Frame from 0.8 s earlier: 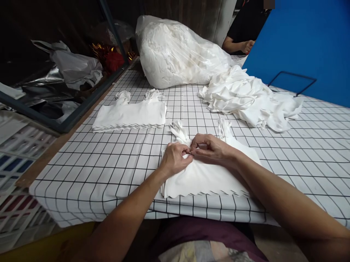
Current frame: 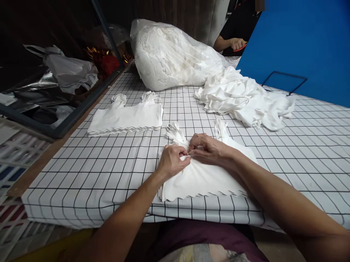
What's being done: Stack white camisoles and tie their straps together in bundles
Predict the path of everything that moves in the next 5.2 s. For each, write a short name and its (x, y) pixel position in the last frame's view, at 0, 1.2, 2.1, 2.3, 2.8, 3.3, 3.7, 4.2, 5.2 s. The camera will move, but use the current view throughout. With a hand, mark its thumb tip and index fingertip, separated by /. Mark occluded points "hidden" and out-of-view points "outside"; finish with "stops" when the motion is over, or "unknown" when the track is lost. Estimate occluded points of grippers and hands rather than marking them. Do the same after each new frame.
right hand: (190, 153)/(191, 155) (192, 153)/(194, 154) (192, 154)/(192, 154) (192, 154)/(192, 154) (194, 153)/(194, 155) (192, 154)/(193, 155) (192, 154)/(193, 155) (194, 153)/(194, 156) (200, 151)/(199, 153)

